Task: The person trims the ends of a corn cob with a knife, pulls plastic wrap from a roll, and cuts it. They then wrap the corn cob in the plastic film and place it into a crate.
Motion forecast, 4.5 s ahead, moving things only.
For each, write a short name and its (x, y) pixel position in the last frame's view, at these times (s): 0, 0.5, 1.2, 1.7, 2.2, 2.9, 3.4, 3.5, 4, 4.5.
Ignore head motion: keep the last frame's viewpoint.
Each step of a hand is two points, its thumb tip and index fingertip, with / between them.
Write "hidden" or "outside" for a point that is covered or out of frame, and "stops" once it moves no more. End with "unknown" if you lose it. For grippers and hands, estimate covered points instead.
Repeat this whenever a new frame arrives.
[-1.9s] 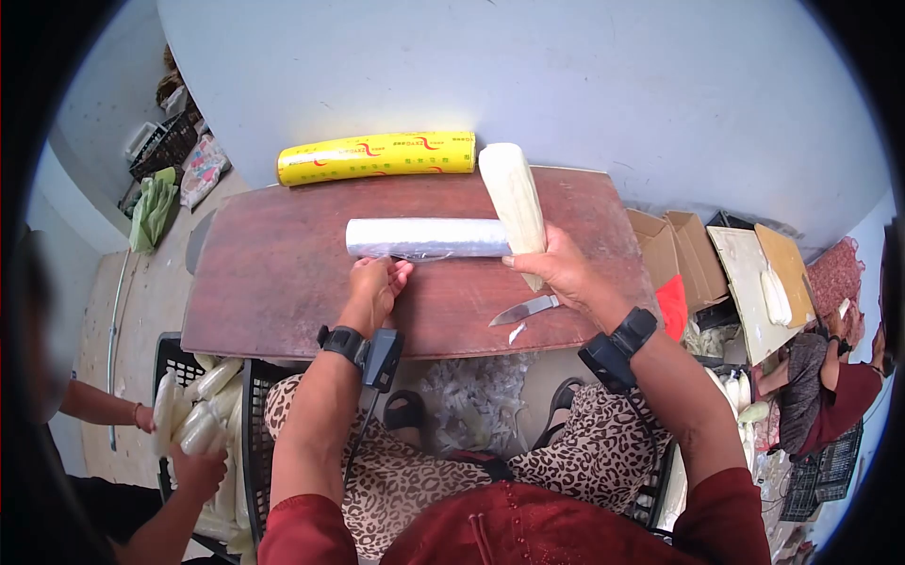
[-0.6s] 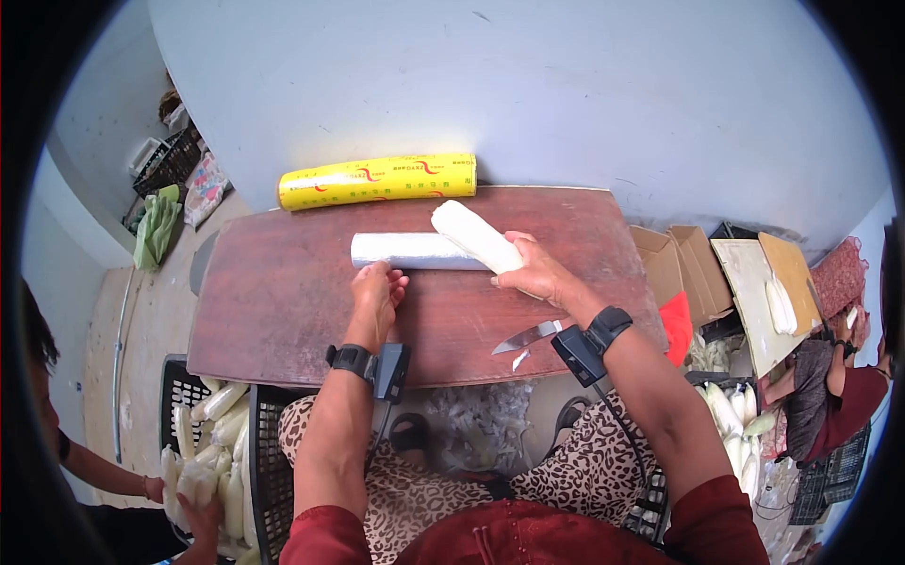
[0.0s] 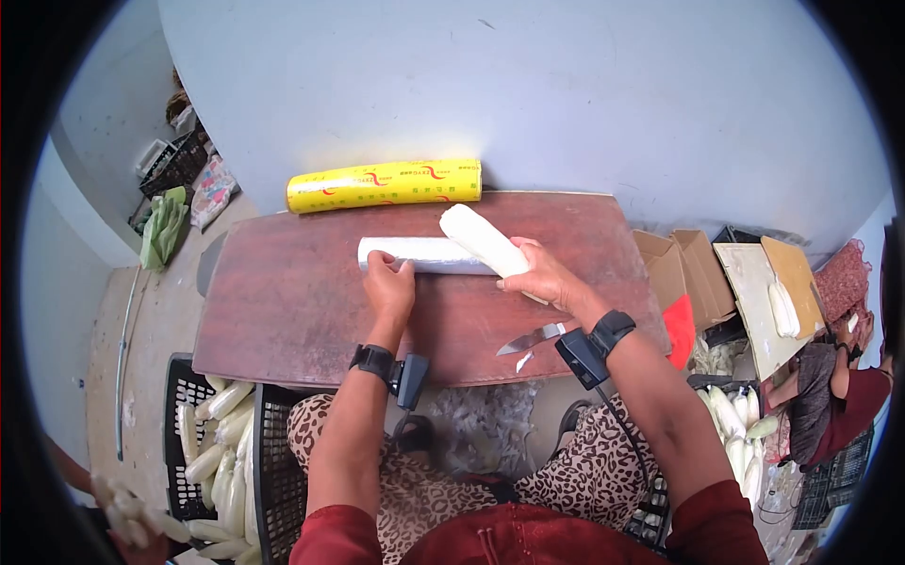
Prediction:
pale husked corn cob: (491, 246) (490, 246) (492, 244) (495, 243) (496, 243) (472, 240) (482, 232) (482, 233) (478, 243) (484, 235)
left hand: (403, 263)/(392, 263) (381, 253)/(376, 254) (389, 262)/(386, 258) (431, 265)/(427, 251) (428, 274)/(427, 273) (428, 284)/(428, 280) (407, 282)/(407, 278) (390, 278)/(389, 276) (352, 287)/(358, 288) (377, 281)/(384, 278)
right hand: (501, 285)/(510, 244) (503, 285)/(514, 244) (503, 282)/(514, 242) (505, 280)/(506, 245) (508, 281)/(507, 248) (478, 273)/(479, 256) (484, 264)/(487, 255) (484, 265)/(486, 256) (485, 277)/(484, 265) (488, 266)/(489, 256)

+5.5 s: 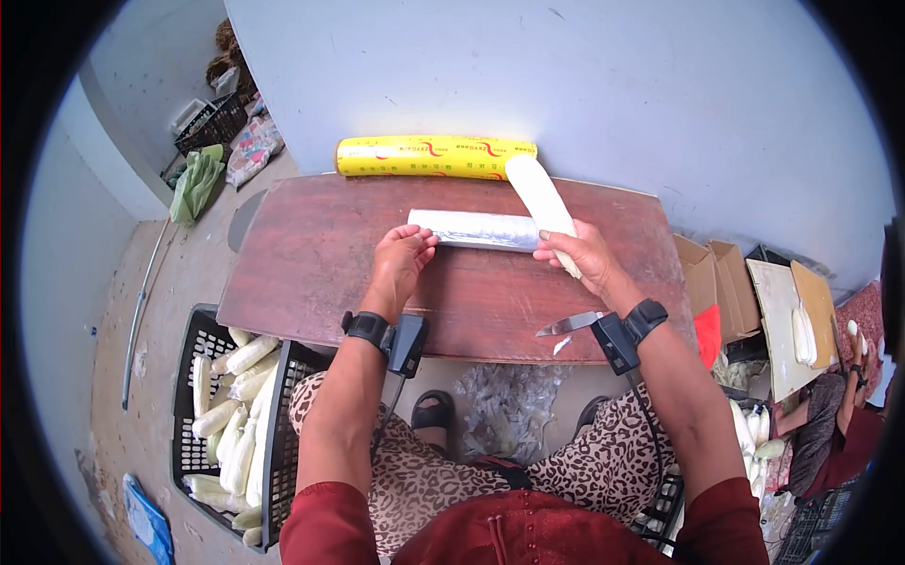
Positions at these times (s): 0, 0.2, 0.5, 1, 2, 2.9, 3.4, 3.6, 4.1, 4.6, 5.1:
left hand: (420, 232)/(417, 228) (427, 237)/(425, 234) (434, 242)/(438, 246) (433, 236)/(438, 238) (417, 248)/(419, 247) (413, 239)/(416, 240) (450, 251)/(443, 256) (449, 245)/(441, 251) (449, 237)/(443, 239) (442, 231)/(436, 228) (450, 247)/(445, 240)
right hand: (544, 233)/(545, 230) (544, 230)/(544, 227) (546, 230)/(546, 227) (545, 233)/(546, 229) (543, 244)/(542, 235) (544, 252)/(539, 245) (544, 252)/(540, 246) (544, 251)/(539, 246) (544, 252)/(540, 245) (547, 251)/(543, 245) (546, 243)/(544, 235)

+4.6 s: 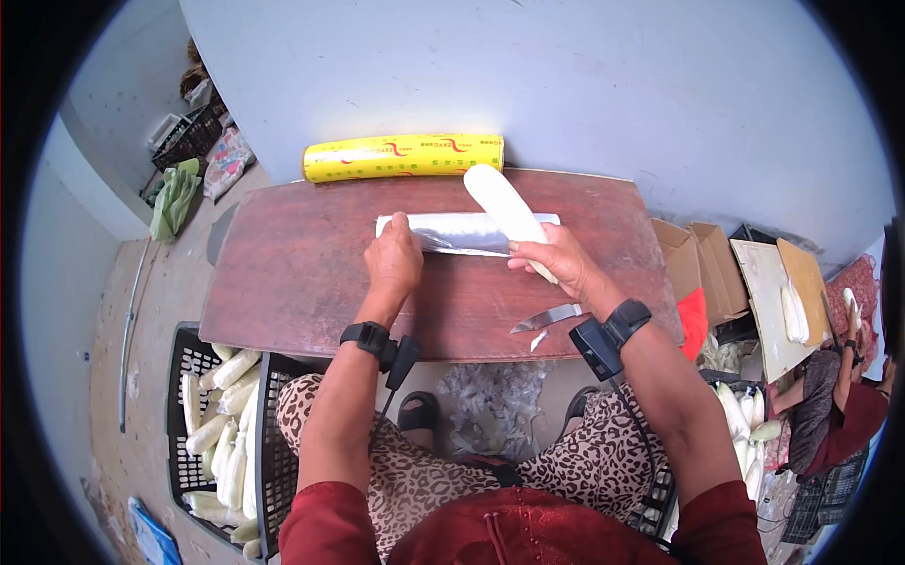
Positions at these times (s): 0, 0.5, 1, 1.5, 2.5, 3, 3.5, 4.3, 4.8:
pale husked corn cob: (511, 215) (513, 211) (511, 213) (513, 211) (513, 215) (513, 217) (512, 216) (505, 245) (504, 248)
left hand: (408, 233)/(403, 230) (417, 249)/(411, 242) (416, 233)/(414, 236) (410, 232)/(406, 231) (414, 250)/(415, 251) (414, 255)/(417, 255) (418, 262)/(422, 265) (409, 270)/(413, 273) (419, 255)/(421, 271)

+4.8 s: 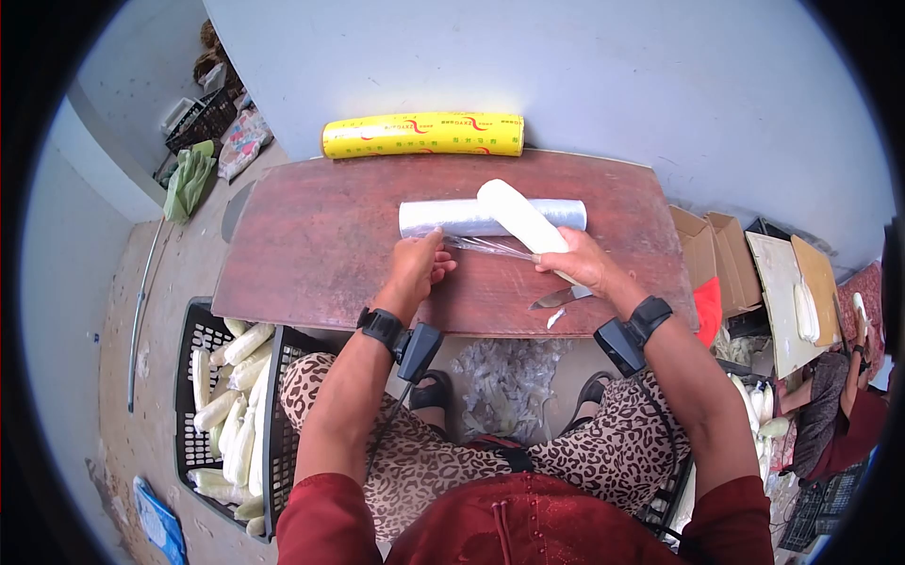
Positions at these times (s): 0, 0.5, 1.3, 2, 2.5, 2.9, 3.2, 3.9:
pale husked corn cob: (526, 225) (527, 225) (526, 221) (525, 228) (523, 231) (520, 245) (512, 272) (516, 211)
roll of clear plastic wrap: (492, 218) (493, 217) (492, 218) (492, 222) (492, 223) (491, 228) (492, 236) (477, 239)
left hand: (439, 229)/(441, 246) (447, 236)/(447, 241) (433, 273)/(431, 271) (409, 273)/(410, 275) (424, 269)/(424, 274) (421, 272)/(421, 272) (418, 279)/(414, 272) (406, 287)/(407, 264)
right hand: (536, 259)/(540, 251) (536, 261)/(541, 251) (534, 255)/(537, 246) (537, 263)/(542, 252) (535, 268)/(541, 253) (535, 281)/(542, 261) (534, 306)/(539, 281) (532, 253)/(524, 231)

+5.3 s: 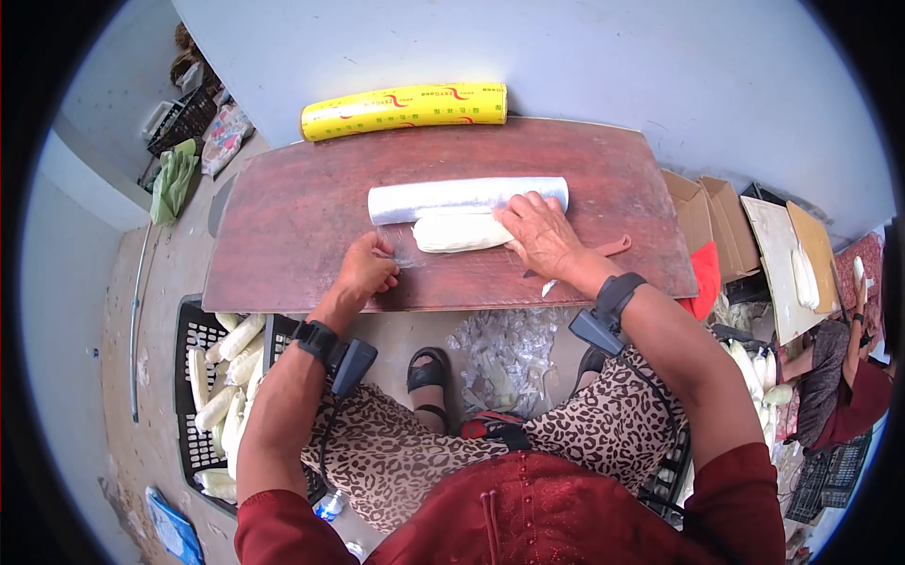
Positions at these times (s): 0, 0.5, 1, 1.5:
right hand: (513, 244)/(499, 214) (512, 234)/(493, 219) (492, 259)/(477, 235) (424, 260)/(421, 258)

